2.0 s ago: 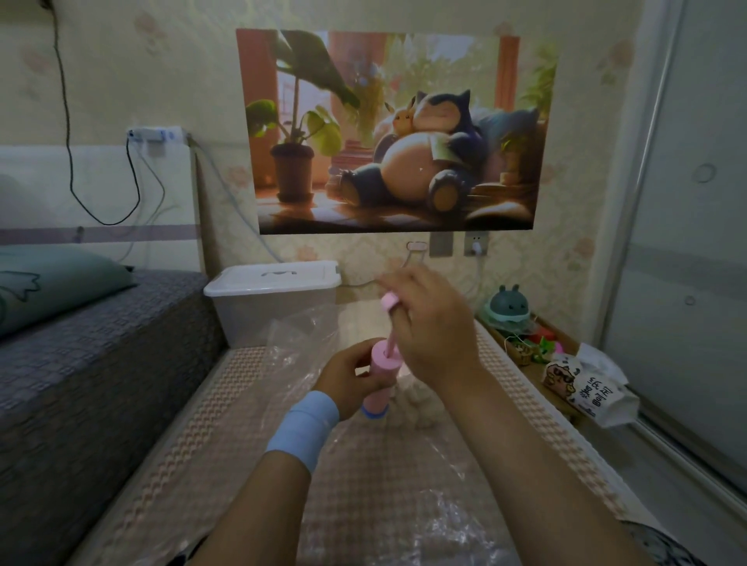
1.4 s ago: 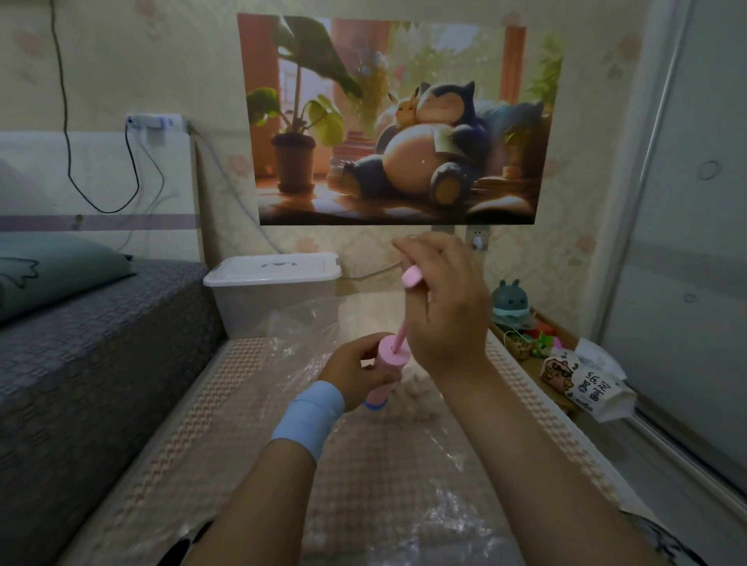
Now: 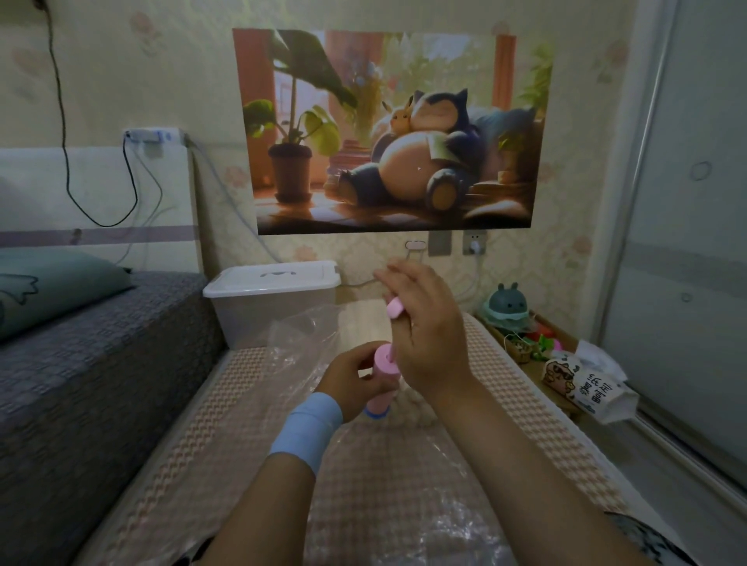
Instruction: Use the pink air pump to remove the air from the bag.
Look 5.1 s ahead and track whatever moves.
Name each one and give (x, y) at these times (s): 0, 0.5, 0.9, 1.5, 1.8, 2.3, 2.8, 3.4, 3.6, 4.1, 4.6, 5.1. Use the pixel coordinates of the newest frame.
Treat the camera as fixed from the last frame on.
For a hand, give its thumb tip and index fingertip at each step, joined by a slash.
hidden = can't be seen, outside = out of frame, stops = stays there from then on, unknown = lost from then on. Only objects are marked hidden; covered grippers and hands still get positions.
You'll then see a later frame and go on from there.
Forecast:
pink hand air pump: (385, 363) (371, 364) (351, 355) (344, 360) (351, 357) (354, 357) (353, 358) (358, 359) (364, 365) (361, 366) (361, 358) (364, 359)
left hand: (397, 382)/(398, 351) (369, 337)/(370, 318) (321, 272)/(323, 267) (293, 274)/(299, 261) (324, 290)/(329, 283) (315, 277)/(322, 266) (320, 266)/(319, 254) (338, 279)/(340, 269) (359, 320)/(359, 328) (353, 340)/(359, 327) (352, 330)/(361, 316) (352, 318)/(359, 305)
right hand: (400, 300)/(382, 273) (356, 361)/(375, 300) (340, 373)/(344, 345) (334, 379)/(339, 351) (339, 374)/(346, 347) (343, 375)/(348, 347) (346, 376)/(350, 348) (346, 377)/(352, 352) (345, 372)/(349, 347) stops

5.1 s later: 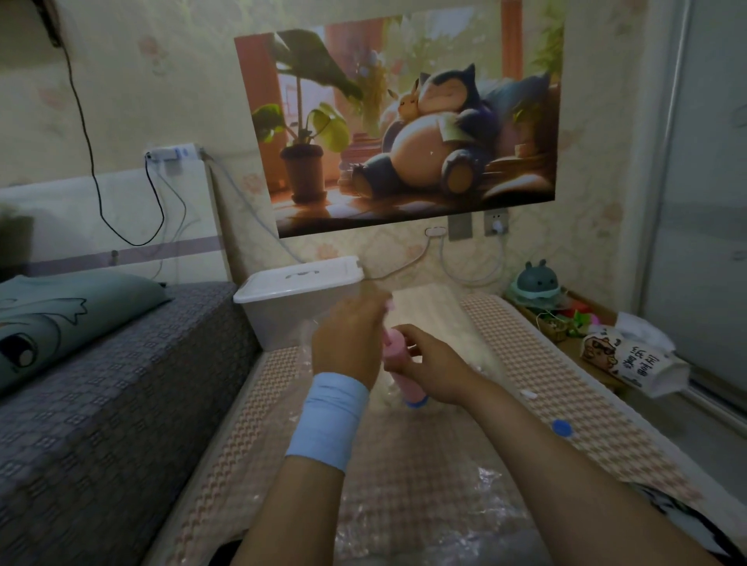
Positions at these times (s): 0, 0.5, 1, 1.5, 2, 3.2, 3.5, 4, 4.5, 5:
left hand: (380, 310)/(386, 296) (378, 305)/(384, 291) (373, 290)/(379, 278) (367, 289)/(377, 275) (361, 285)/(371, 271) (371, 298)/(379, 289) (339, 264)/(346, 253) (346, 264)/(355, 251) (350, 265)/(359, 252) (350, 261)/(357, 245)

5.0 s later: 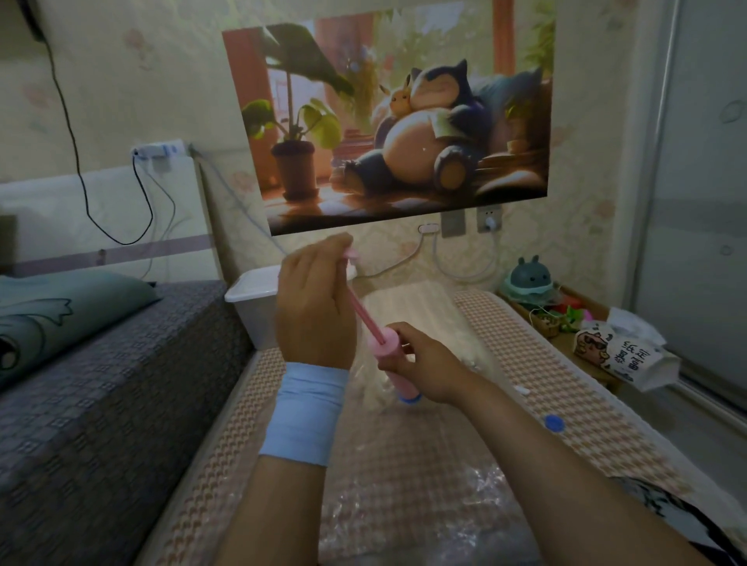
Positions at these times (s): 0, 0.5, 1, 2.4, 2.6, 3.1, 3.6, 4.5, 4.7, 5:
left hand: (337, 257)/(344, 241) (336, 258)/(340, 240) (347, 264)/(349, 247) (354, 279)/(366, 263) (358, 291)/(373, 280) (356, 279)/(366, 267) (363, 293)/(376, 286) (340, 259)/(347, 244) (380, 314)/(391, 305) (342, 269)/(352, 252)

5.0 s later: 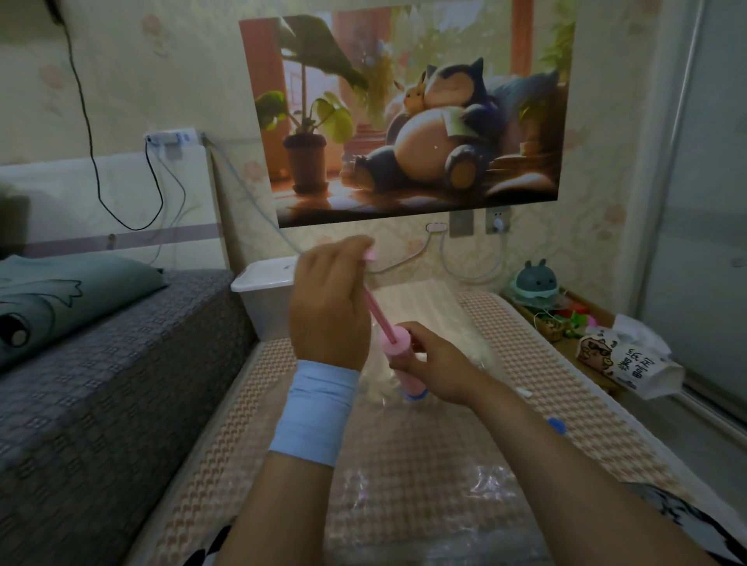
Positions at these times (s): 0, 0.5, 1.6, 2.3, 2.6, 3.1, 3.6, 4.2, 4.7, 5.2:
pink hand air pump: (397, 343) (401, 344) (404, 342) (409, 357) (405, 342) (417, 353) (447, 350) (444, 344) (435, 343) (426, 344)
left hand: (354, 261)/(364, 244) (365, 268)/(375, 252) (365, 252)/(370, 235) (409, 328)/(415, 320) (372, 249)/(378, 232) (425, 342)/(404, 299) (471, 362)/(460, 330) (447, 362)/(445, 331) (448, 360)/(441, 328) (435, 364)/(431, 330)
right hand: (388, 360)/(388, 334) (391, 361)/(391, 335) (390, 360)/(392, 335) (392, 358)/(392, 332) (394, 360)/(395, 334) (405, 345)/(403, 324) (450, 330)/(439, 321) (458, 320)/(440, 306) (450, 302)/(432, 287) (435, 301)/(421, 290)

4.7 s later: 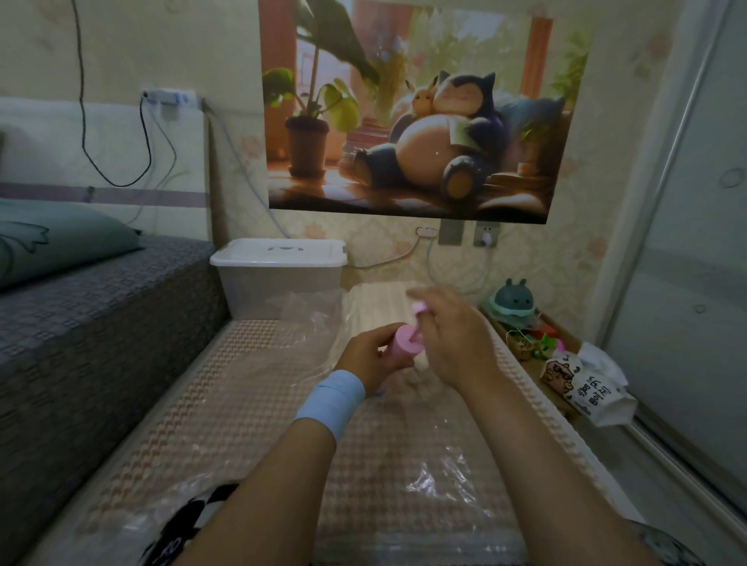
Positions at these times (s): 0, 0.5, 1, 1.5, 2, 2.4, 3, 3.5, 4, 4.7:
pink hand air pump: (405, 343) (396, 343) (391, 341) (390, 342) (390, 344) (388, 344) (390, 343) (386, 344) stops
left hand: (415, 362)/(413, 330) (402, 364)/(403, 331) (398, 362)/(397, 328) (398, 363)/(396, 327) (398, 365)/(395, 329) (396, 363)/(395, 331) (398, 363)/(396, 328) (394, 364)/(393, 328) (395, 366)/(394, 331) (393, 358)/(396, 336)
right hand: (425, 304)/(410, 287) (411, 301)/(399, 288) (409, 277)/(400, 261) (417, 268)/(404, 259) (427, 259)/(412, 243) (408, 296)/(391, 280) (434, 257)/(420, 232) (427, 265)/(413, 239) (423, 273)/(410, 250) (390, 337)/(378, 319)

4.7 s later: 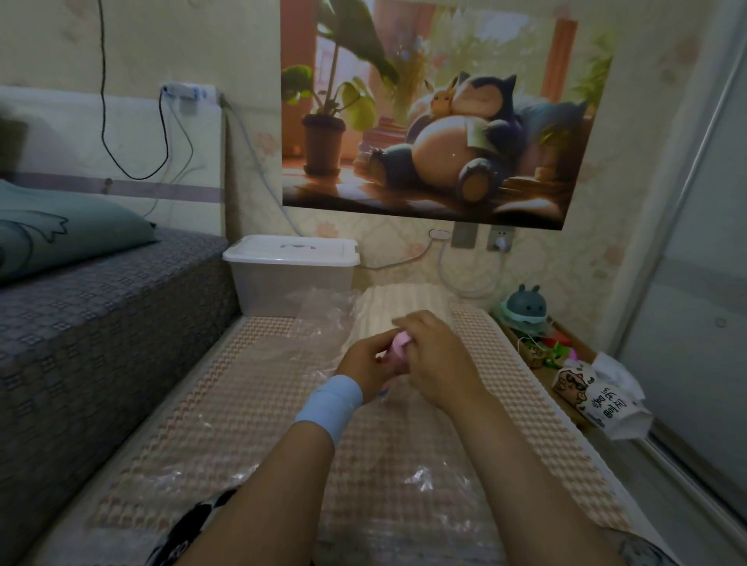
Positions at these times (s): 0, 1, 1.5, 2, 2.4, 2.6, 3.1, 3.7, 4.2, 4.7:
right hand: (408, 341)/(394, 322) (402, 327)/(388, 313) (402, 330)/(388, 314) (405, 323)/(391, 310) (400, 344)/(388, 329) (429, 269)/(413, 249) (438, 264)/(423, 243) (429, 288)/(419, 264) (421, 295)/(410, 272) (422, 294)/(407, 271)

